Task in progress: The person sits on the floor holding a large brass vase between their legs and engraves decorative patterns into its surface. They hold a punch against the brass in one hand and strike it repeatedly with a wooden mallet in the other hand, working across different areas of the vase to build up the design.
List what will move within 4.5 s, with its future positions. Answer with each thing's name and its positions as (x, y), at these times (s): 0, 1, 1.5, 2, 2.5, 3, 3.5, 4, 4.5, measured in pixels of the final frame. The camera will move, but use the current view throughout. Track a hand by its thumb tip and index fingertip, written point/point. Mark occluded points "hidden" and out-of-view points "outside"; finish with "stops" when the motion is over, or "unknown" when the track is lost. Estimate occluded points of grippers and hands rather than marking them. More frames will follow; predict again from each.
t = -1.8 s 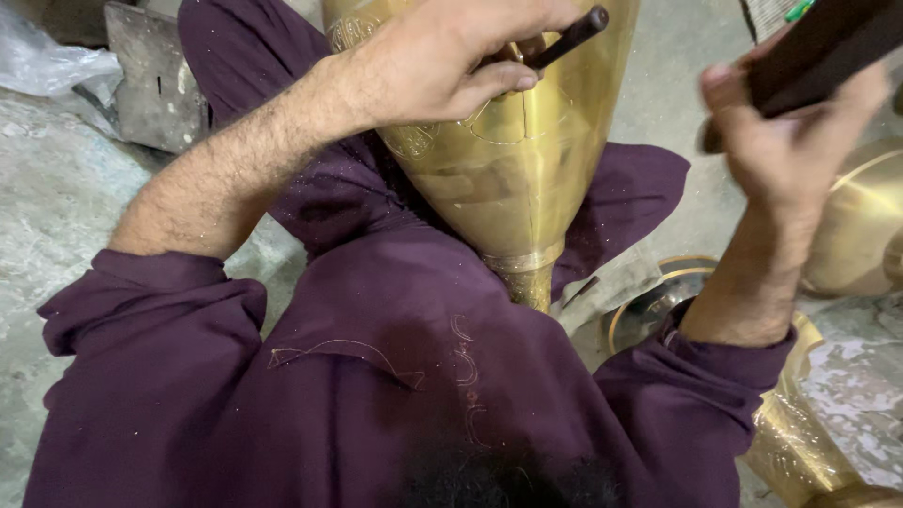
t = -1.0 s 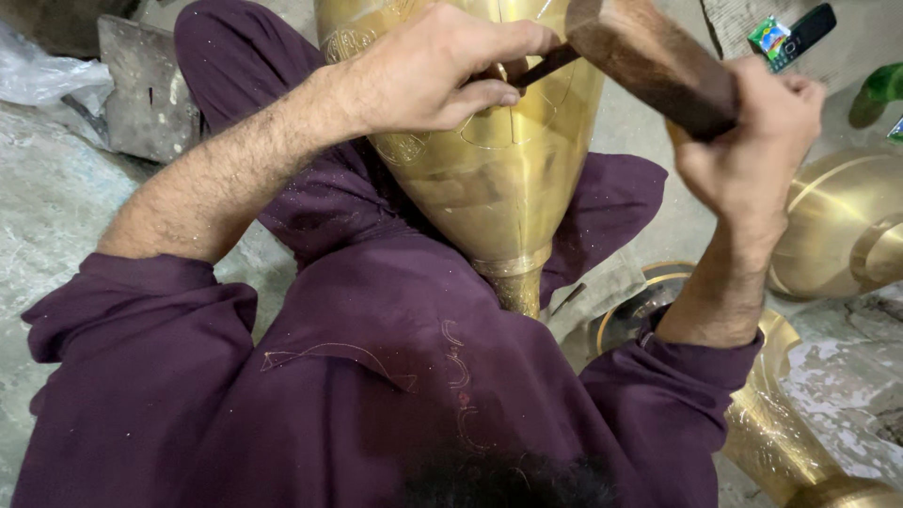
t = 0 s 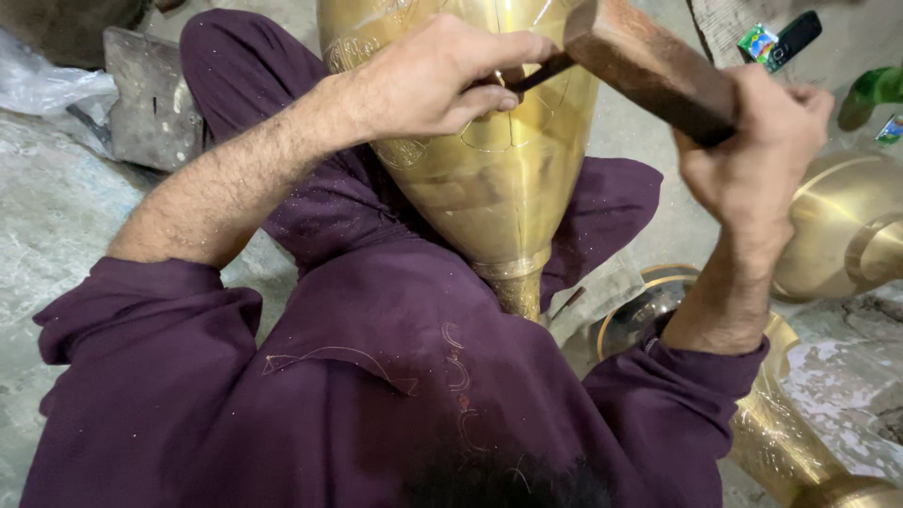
dark metal engraving punch: (540, 73) (535, 78) (530, 86) (523, 91) (518, 94) (512, 93) (491, 86) (437, 96) (516, 36)
flat wooden mallet: (655, 71) (713, 72) (746, 86) (725, 72) (727, 71) (731, 71) (664, 55) (538, 43) (633, 55)
left hand: (513, 103)/(559, 41) (509, 112)/(548, 54) (502, 118)/(542, 67) (498, 123)/(537, 69) (493, 122)/(529, 74) (485, 125)/(517, 78) (478, 116)/(491, 64) (454, 112)/(441, 78) (516, 79)/(516, 3)
right hand: (685, 117)/(721, 111) (674, 121)/(715, 101) (684, 119)/(719, 104) (671, 114)/(700, 104) (660, 112)/(703, 110) (671, 119)/(705, 89) (686, 100)/(715, 77) (697, 53)/(714, 13) (652, 109)/(690, 81)

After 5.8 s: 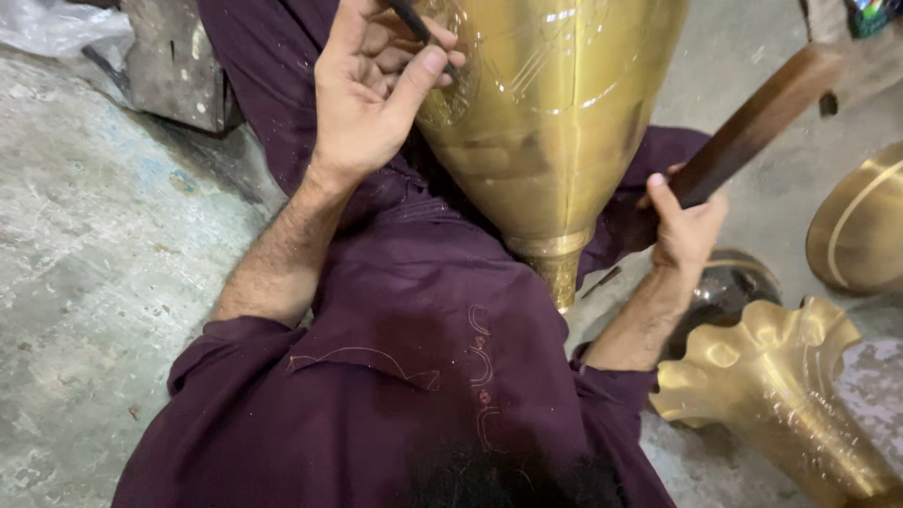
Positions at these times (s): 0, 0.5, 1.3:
dark metal engraving punch: (412, 23) (433, 58) (409, 26)
flat wooden mallet: (745, 134) (687, 161) (682, 157)
large engraved brass vase: (536, 87) (541, 115) (537, 103)
left hand: (433, 54)/outside (433, 69)/(413, 17) (423, 51)/outside
right hand: (649, 165)/(674, 158) (630, 166)/(639, 167) (625, 160)/(632, 165)

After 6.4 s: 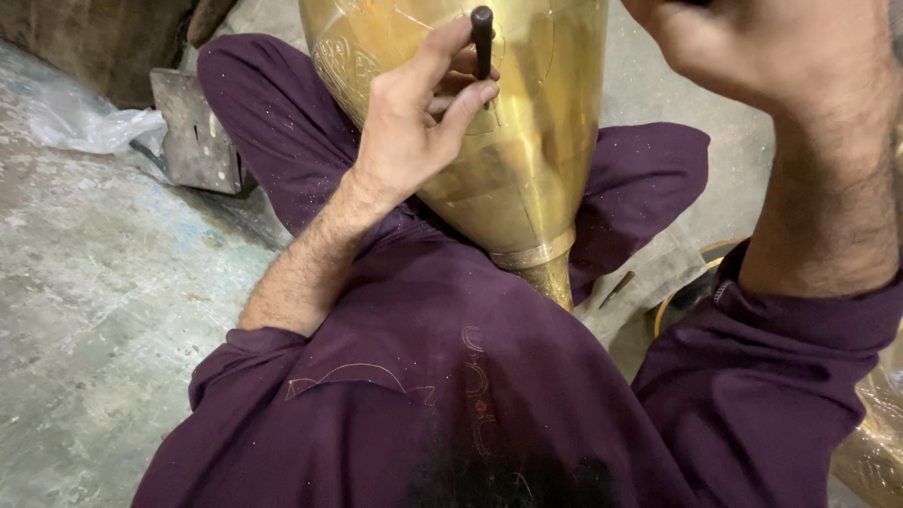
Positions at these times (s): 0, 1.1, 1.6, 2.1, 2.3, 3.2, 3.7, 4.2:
dark metal engraving punch: (483, 49) (496, 64) (500, 80) (532, 80) (553, 95) (561, 138) (553, 146) (548, 153)
flat wooden mallet: hidden hidden hidden (721, 94) (736, 114) (723, 183) (627, 176) (634, 177)
left hand: (487, 84)/(478, 28) (494, 96)/(488, 57) (498, 105)/(492, 67) (514, 115)/(515, 78) (511, 125)/(551, 77) (518, 151)/(571, 129) (512, 159)/(568, 144) (505, 160)/(563, 150)

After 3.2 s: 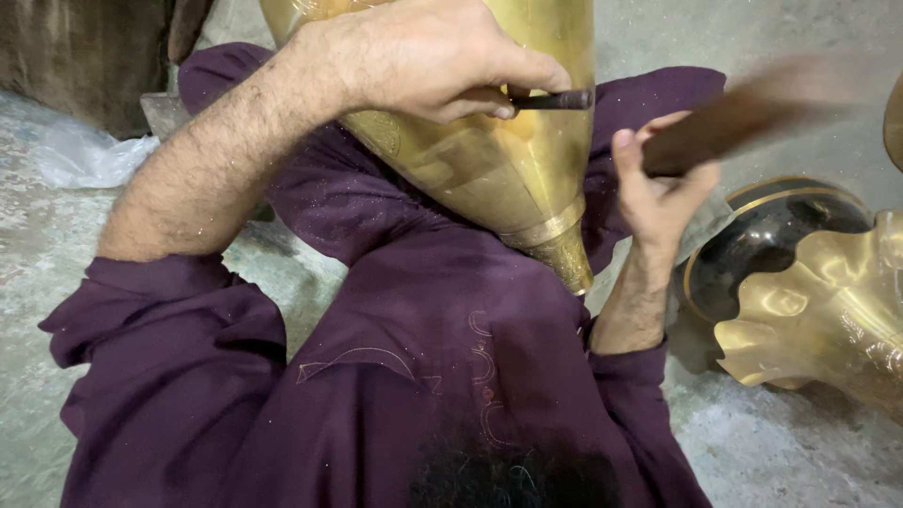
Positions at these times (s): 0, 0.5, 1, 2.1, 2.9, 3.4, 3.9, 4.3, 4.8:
dark metal engraving punch: (550, 102) (543, 112) (538, 120) (547, 122) (536, 138) (534, 142) (532, 142) (545, 148) (543, 150)
flat wooden mallet: (734, 123) (629, 130) (636, 131) (670, 148) (732, 189) (652, 168) (691, 173) (659, 187) (753, 215)
left hand: (506, 123)/(559, 91) (502, 132)/(559, 107) (495, 134)/(555, 115) (499, 139)/(562, 116) (495, 152)/(549, 138) (494, 153)/(546, 144) (492, 153)/(544, 140) (503, 155)/(555, 148) (504, 155)/(554, 150)
right hand: (619, 121)/(658, 112) (616, 135)/(654, 125) (609, 125)/(650, 117) (612, 118)/(646, 113) (626, 138)/(658, 133) (627, 131)/(655, 134) (636, 128)/(679, 122) (613, 139)/(650, 142) (634, 144)/(676, 143)

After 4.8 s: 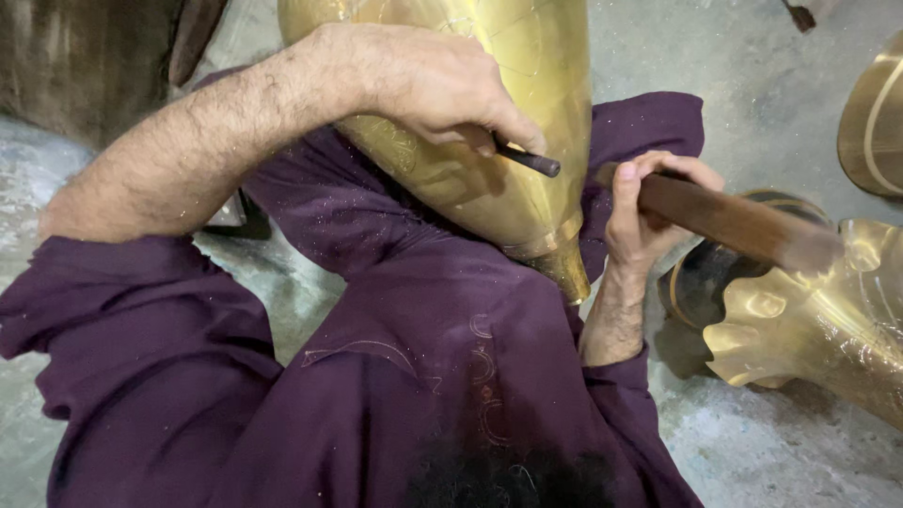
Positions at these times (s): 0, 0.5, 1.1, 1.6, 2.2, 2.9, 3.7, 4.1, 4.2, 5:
dark metal engraving punch: (526, 158) (526, 165) (537, 121) (468, 82) (481, 92) (478, 54) (345, 33) outside (558, 7) (546, 108)
flat wooden mallet: (727, 219) (644, 203) (677, 194) (638, 79) (604, 36) outside (686, 155) (669, 132) (642, 118) (665, 139)
left hand: (488, 162)/(536, 158) (485, 161)/(543, 169) (488, 131)/(552, 117) (466, 120)/(457, 70) (475, 112)/(479, 69) (474, 88)/(475, 27) (385, 59)/(357, 2) (499, 37)/outside (529, 57)/(588, 1) (492, 115)/(557, 105)
right hand: (612, 153)/(652, 152) (609, 153)/(633, 155) (623, 139)/(657, 133) (662, 108)/(689, 71) (728, 51)/outside (725, 35)/outside (610, 123)/(642, 111) (608, 136)/(637, 125) (614, 132)/(647, 117) (627, 108)/(662, 100)

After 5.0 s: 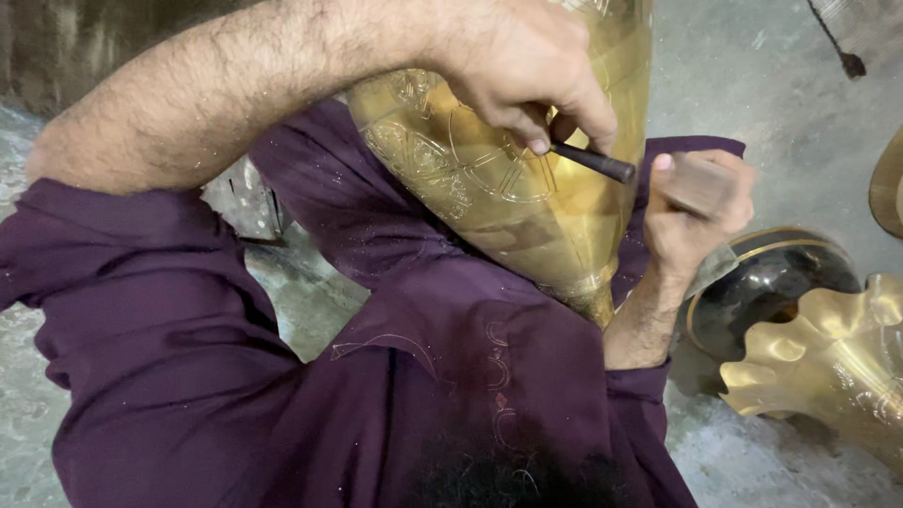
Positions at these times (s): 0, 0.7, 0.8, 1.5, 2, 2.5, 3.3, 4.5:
dark metal engraving punch: (590, 161) (572, 161) (573, 161) (568, 159) (563, 153) (564, 153) (561, 159) (557, 150)
flat wooden mallet: (698, 186) (699, 206) (729, 220) (728, 226) (637, 186) (646, 182) (748, 245) (660, 193)
left hand: (536, 162)/(601, 158) (518, 157)/(576, 158) (518, 156)/(577, 157) (516, 155)/(577, 157) (517, 154)/(581, 157) (517, 151)/(576, 157) (514, 155)/(572, 162) (508, 148)/(565, 153)
right hand: (663, 151)/(699, 149) (647, 136)/(679, 139) (645, 136)/(678, 138) (654, 142)/(682, 141) (653, 133)/(685, 138) (657, 132)/(682, 136) (661, 137)/(692, 141) (657, 127)/(691, 131)

